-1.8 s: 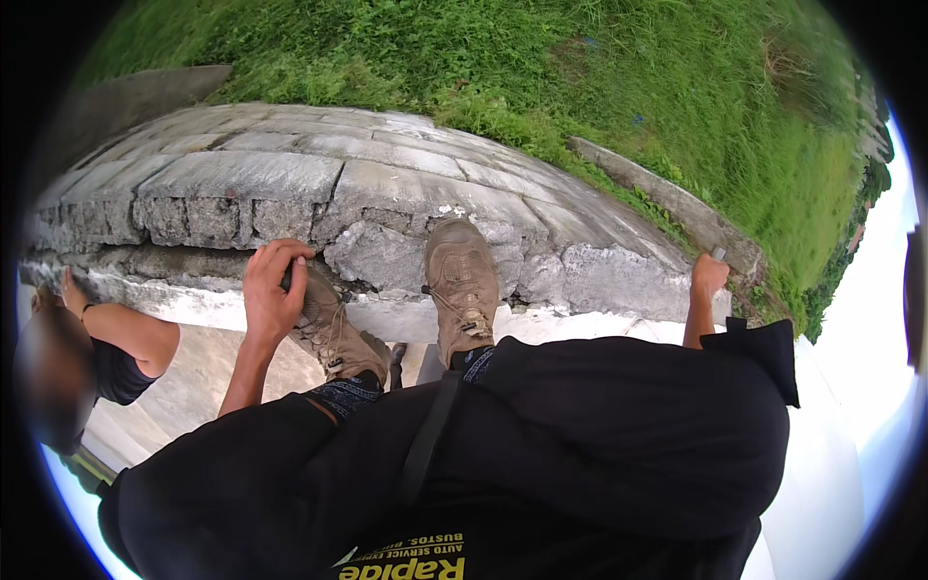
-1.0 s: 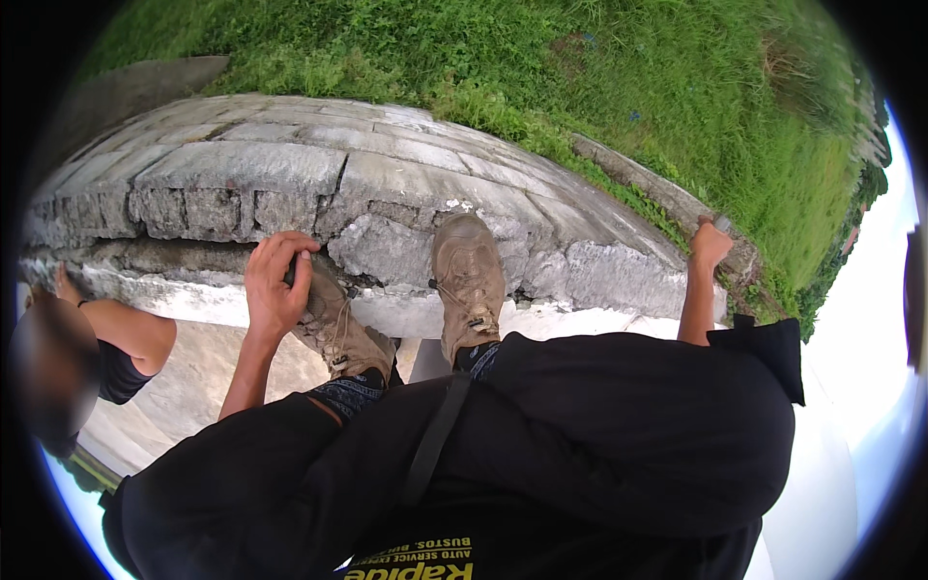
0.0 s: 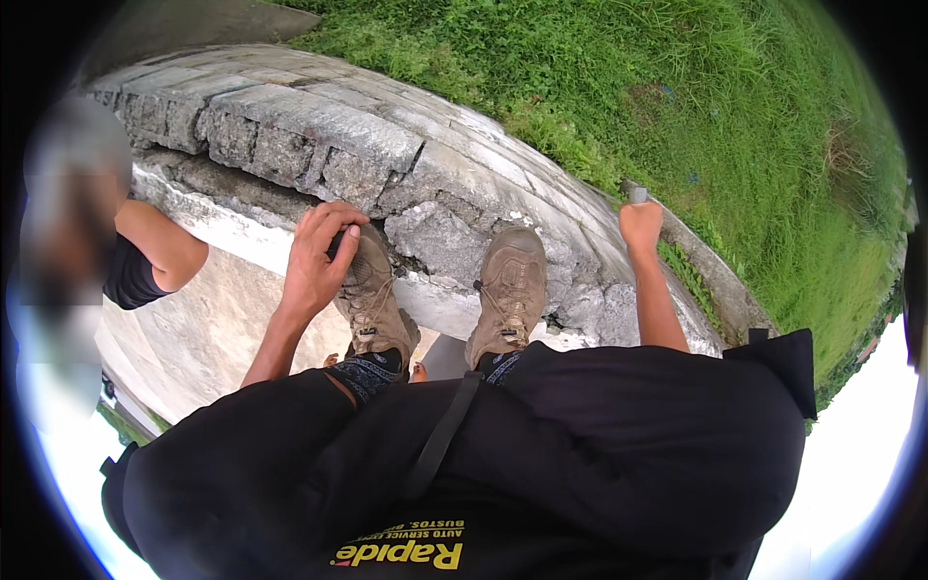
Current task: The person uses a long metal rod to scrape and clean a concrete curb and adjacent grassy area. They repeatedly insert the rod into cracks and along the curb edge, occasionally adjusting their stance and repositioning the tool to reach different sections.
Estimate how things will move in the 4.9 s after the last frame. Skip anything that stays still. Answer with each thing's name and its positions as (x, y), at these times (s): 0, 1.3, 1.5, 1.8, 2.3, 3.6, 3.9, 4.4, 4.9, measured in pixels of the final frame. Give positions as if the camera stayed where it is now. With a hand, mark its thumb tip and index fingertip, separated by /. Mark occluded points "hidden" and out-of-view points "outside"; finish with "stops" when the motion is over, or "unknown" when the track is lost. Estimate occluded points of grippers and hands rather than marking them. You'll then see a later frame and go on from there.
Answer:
long metal rod with T-handle: (637, 196) (638, 219) (635, 169) (565, 118) (524, 77) (610, 140) (434, 70) (343, 70) (492, 112)
left hand: (355, 228)/(361, 220) (338, 264)/(340, 228) (343, 259)/(346, 221) (336, 275)/(337, 235) unknown
right hand: (628, 206)/(630, 210) (644, 220)/(645, 223) (633, 179)/(633, 183) (604, 137)/(600, 131) (587, 119)/(579, 110) (622, 135)/(640, 168) (508, 100)/(506, 89) (383, 93)/(389, 92) (529, 136)/(538, 132)

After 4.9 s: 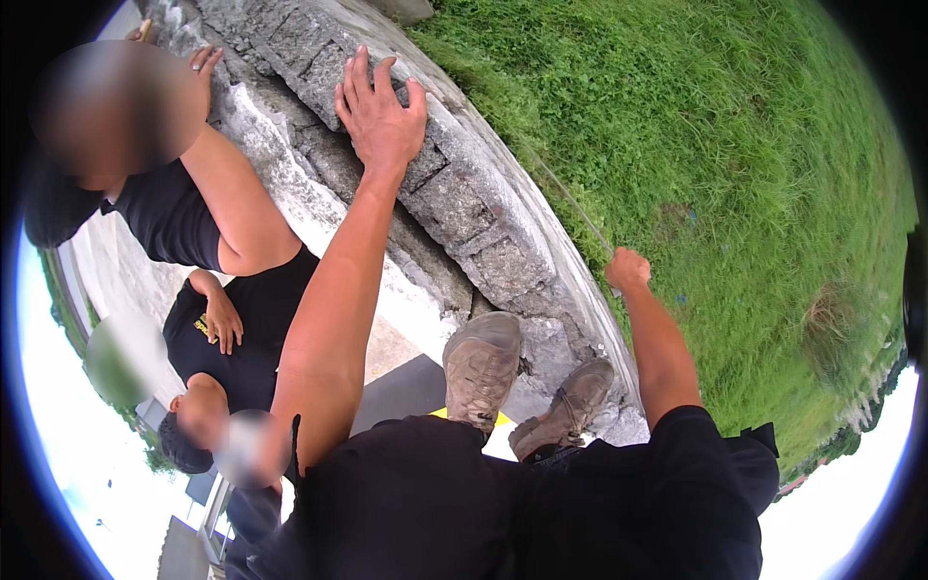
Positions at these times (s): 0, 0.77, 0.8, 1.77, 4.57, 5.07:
long metal rod with T-handle: (590, 225) (560, 172) (583, 172) (616, 241) hidden hidden
right hand: (613, 263)/(618, 260) (588, 204)/(587, 213) (598, 199)/(594, 208) (643, 235)/(632, 243) unknown

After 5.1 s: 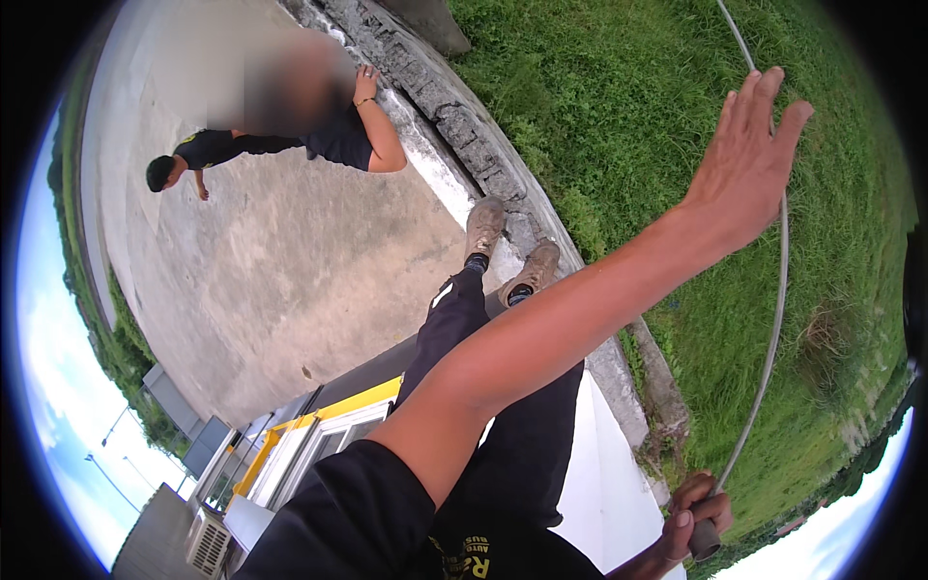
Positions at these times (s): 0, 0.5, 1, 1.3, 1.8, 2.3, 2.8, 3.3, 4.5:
long metal rod with T-handle: (783, 275) (581, 293) (601, 249) (607, 203) (611, 131) (668, 126) (628, 174) (581, 250) (504, 235)
left hand: (785, 151)/(790, 107) (585, 310)/(590, 306) (590, 297)/(592, 287) (594, 289)/(587, 268) (578, 253)/(578, 285) (648, 198)/(630, 233) (623, 227)/(620, 265) (592, 302)/(592, 294) (503, 209)/(517, 208)
right hand: (676, 512)/(683, 518) (544, 448)/(557, 465) (531, 481)/(542, 419) (520, 443)/(542, 403) (507, 350)/(517, 348) (546, 291)/(554, 288) (574, 357)/(580, 359) (572, 368)/(574, 378) (480, 307)/(500, 244)

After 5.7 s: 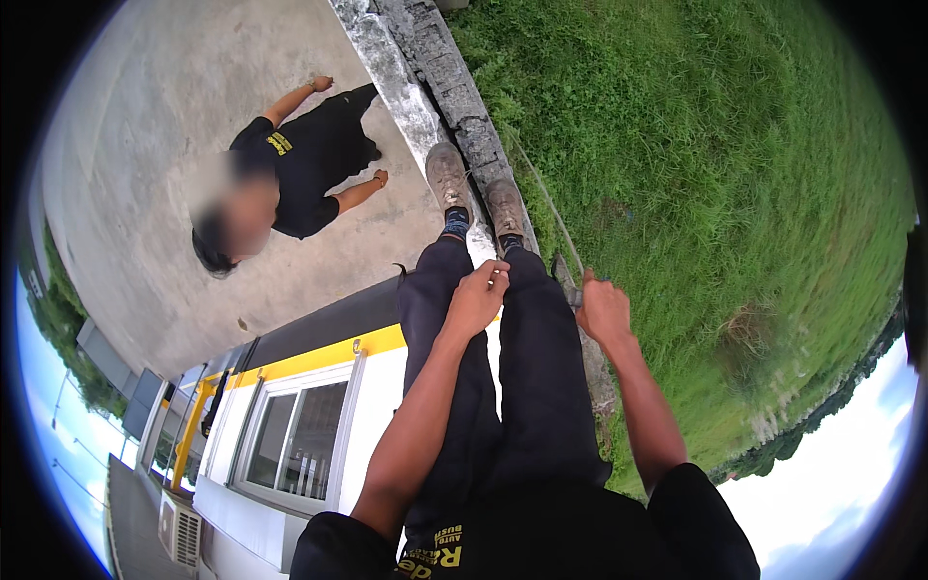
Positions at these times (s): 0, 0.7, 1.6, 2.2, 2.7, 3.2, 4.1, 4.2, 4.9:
long metal rod with T-handle: (564, 232) (548, 146) (507, 117) (557, 105) (598, 42) (540, 55) (560, 112) (555, 105) (492, 46)
left hand: (504, 267)/(506, 262) (466, 193)/(470, 190) (403, 41)/(361, 22) (390, 45)/(360, 21) stops
right hand: (589, 303)/(592, 279) (578, 195)/(578, 185) (515, 119)/(516, 118) (564, 121)/(566, 122) (615, 39)/(625, 43) (539, 92)/(543, 86) (547, 114)/(547, 115) (547, 109)/(547, 110) (496, 56)/(497, 56)

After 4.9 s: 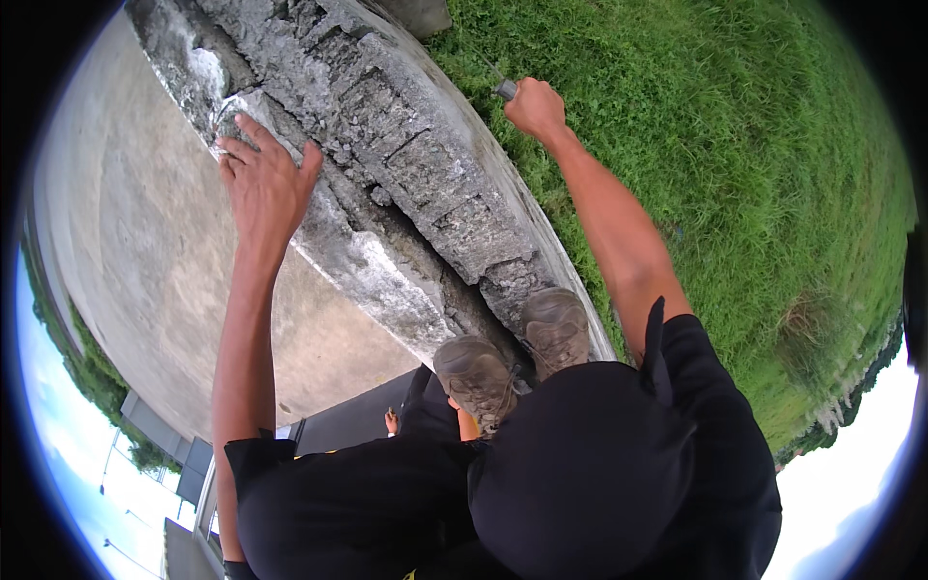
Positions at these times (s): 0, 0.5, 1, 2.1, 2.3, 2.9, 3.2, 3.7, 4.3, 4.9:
long metal rod with T-handle: (505, 87) (491, 98) (513, 120) (685, 213) (798, 343) hidden hidden hidden hidden hidden
left hand: (305, 140)/(237, 119) (304, 140)/(237, 120) (309, 137)/(243, 116) (309, 136)/(241, 114) (292, 154)/(238, 136) outside/(346, 568) outside unknown
right hand: (515, 105)/(517, 103) (500, 119)/(501, 117) (532, 136)/(533, 132) (741, 307)/(731, 260) (842, 492)/(852, 440) unknown

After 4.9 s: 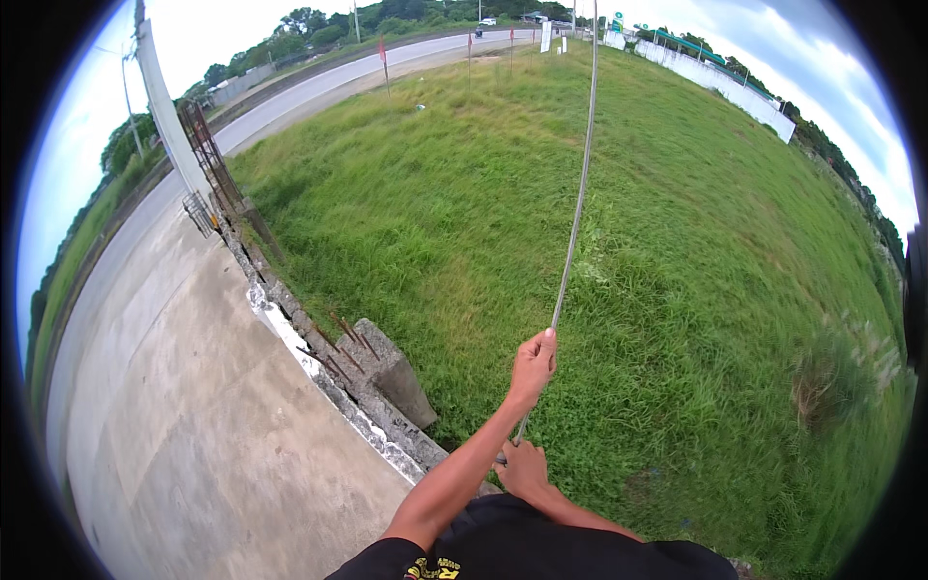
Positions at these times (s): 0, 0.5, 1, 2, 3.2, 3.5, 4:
long metal rod with T-handle: (570, 261) (579, 254) (511, 275) (334, 380) (259, 459) (250, 447) (254, 403)
left hand: (549, 329)/(549, 356) (559, 356)/(562, 378) (417, 452)/(415, 450) (332, 497)/(327, 492) (263, 449)/(279, 467) (249, 432)/(261, 446) (254, 383)/(260, 399)
right hand: (495, 466)/(498, 444) (536, 435)/(541, 442) (555, 405)/(571, 426) (395, 425)/(406, 438) (329, 299)/(337, 305) (342, 294)/(350, 297) (318, 325)/(322, 326)

